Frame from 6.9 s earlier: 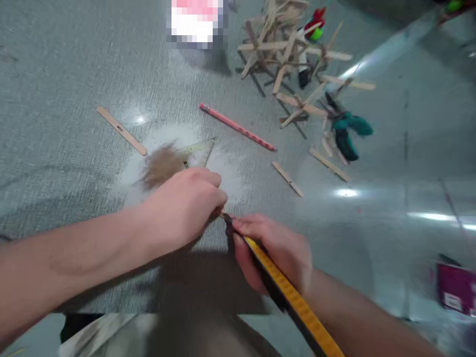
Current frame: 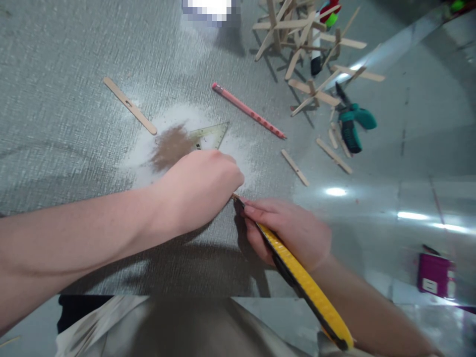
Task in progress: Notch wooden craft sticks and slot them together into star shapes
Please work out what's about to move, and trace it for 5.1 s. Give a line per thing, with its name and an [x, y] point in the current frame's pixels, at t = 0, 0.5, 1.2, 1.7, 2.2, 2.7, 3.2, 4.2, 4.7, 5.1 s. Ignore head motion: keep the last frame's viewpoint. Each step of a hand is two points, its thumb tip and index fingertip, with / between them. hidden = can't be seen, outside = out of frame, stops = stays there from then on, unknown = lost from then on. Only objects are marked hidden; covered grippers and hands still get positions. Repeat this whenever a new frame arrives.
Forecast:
yellow and black utility knife: hidden hidden hidden hidden hidden hidden [474, 298] [441, 279] [380, 209] hidden
slotted wooden craft stick: [235, 196] [235, 196] [255, 212] [264, 208] [258, 211] [263, 194] [265, 191] [216, 159] [197, 144] hidden
left hand: [217, 185]/[215, 200] [215, 184]/[215, 201] [248, 230]/[224, 232] [248, 209]/[252, 212] [241, 202]/[239, 204] [229, 160]/[231, 166] [209, 183]/[214, 192] [223, 128]/[227, 129] [207, 151]/[194, 139] [194, 149]/[187, 125]

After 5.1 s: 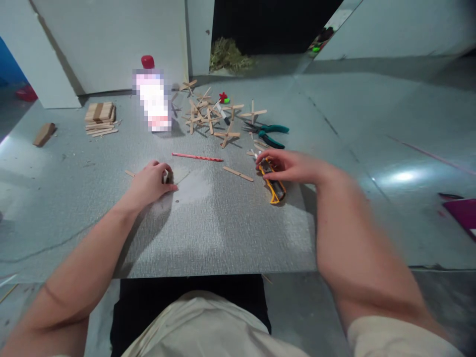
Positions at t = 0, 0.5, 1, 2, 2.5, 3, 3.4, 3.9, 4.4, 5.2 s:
slotted wooden craft stick: hidden hidden hidden hidden [180, 189] [197, 196] [198, 199] stops
notched wooden craft stick: [238, 174] [235, 173] [243, 178] [233, 170] [224, 179] [220, 188] [204, 181] [211, 193] [203, 193] [203, 193]
left hand: [175, 187]/[169, 177] [168, 188]/[160, 176] [152, 169]/[148, 165] [156, 168]/[155, 158] [181, 178]/[188, 174] [193, 191]/[193, 195] [195, 194]/[198, 197] [194, 196]/[197, 200] [194, 198]/[195, 201] [194, 201]/[197, 203]

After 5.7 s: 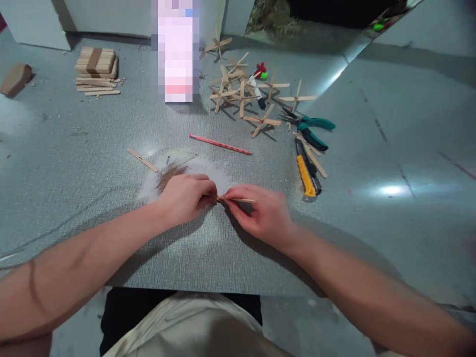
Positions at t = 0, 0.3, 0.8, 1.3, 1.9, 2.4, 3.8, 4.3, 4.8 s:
slotted wooden craft stick: [217, 199] [217, 199] [221, 197] [239, 202] [238, 208] [238, 203] [234, 201] stops
notched wooden craft stick: [238, 200] [237, 200] [241, 196] [258, 183] [251, 190] [269, 169] [260, 204] [267, 204] [262, 205]
left hand: [210, 197]/[212, 200] [211, 196]/[212, 200] [214, 192]/[215, 195] [224, 193]/[240, 192] [220, 193]/[236, 203] [224, 198]/[236, 200] [221, 187]/[224, 193] [232, 200]/[230, 204] [233, 200]/[234, 207]
right hand: [229, 202]/[222, 206] [227, 202]/[221, 206] [229, 197]/[229, 201] [252, 187]/[248, 186] [248, 185]/[242, 191] [260, 167]/[262, 171] [239, 210]/[240, 209] [241, 210]/[243, 208] [237, 211]/[238, 208]

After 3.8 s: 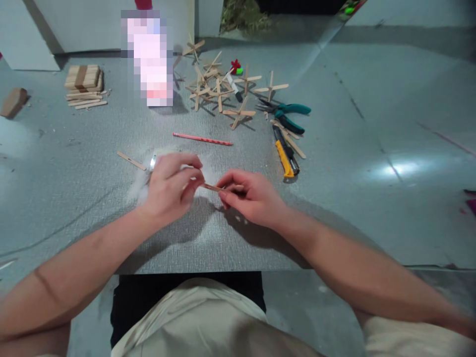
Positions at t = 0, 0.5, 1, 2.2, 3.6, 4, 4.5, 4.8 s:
slotted wooden craft stick: [211, 187] [211, 185] [211, 186] [240, 155] [231, 182] [229, 189] [233, 188] [234, 188]
notched wooden craft stick: [234, 187] [239, 187] [235, 188] [262, 158] [263, 180] stops
left hand: [197, 176]/[200, 181] [207, 186]/[206, 190] [208, 186]/[210, 192] [166, 210]/[179, 210] [219, 182]/[227, 180] [222, 196]/[225, 192] [232, 204]/[231, 199] [229, 200]/[235, 201]
right hand: [216, 195]/[219, 195] [216, 194]/[221, 193] [214, 195]/[216, 194] [240, 161]/[246, 161] [236, 187]/[230, 181] [235, 185]/[239, 183] [234, 184]/[233, 183] [233, 185]/[231, 183]

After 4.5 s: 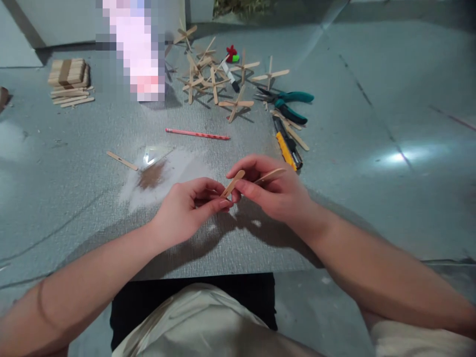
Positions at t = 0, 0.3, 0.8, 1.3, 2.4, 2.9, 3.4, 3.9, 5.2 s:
slotted wooden craft stick: [229, 188] [230, 189] [229, 192] [229, 194] [229, 196] [214, 181] [213, 178] [216, 177] [219, 179]
notched wooden craft stick: [266, 178] [265, 180] [262, 185] [262, 186] [265, 182] [292, 172] [249, 190] [252, 190] [256, 176]
left hand: [229, 205]/[227, 200] [226, 201]/[232, 202] [225, 203]/[232, 210] [224, 205]/[229, 210] [230, 204]/[231, 198] [220, 190]/[217, 183] [221, 189]/[218, 177] [216, 187]/[218, 178] [204, 179]/[208, 179]
right hand: [229, 184]/[229, 183] [228, 186]/[226, 183] [225, 193]/[221, 186] [226, 194]/[219, 186] [231, 187]/[223, 177] [288, 164]/[249, 170] [233, 189]/[229, 190] [233, 190]/[228, 193] [243, 177]/[247, 164]

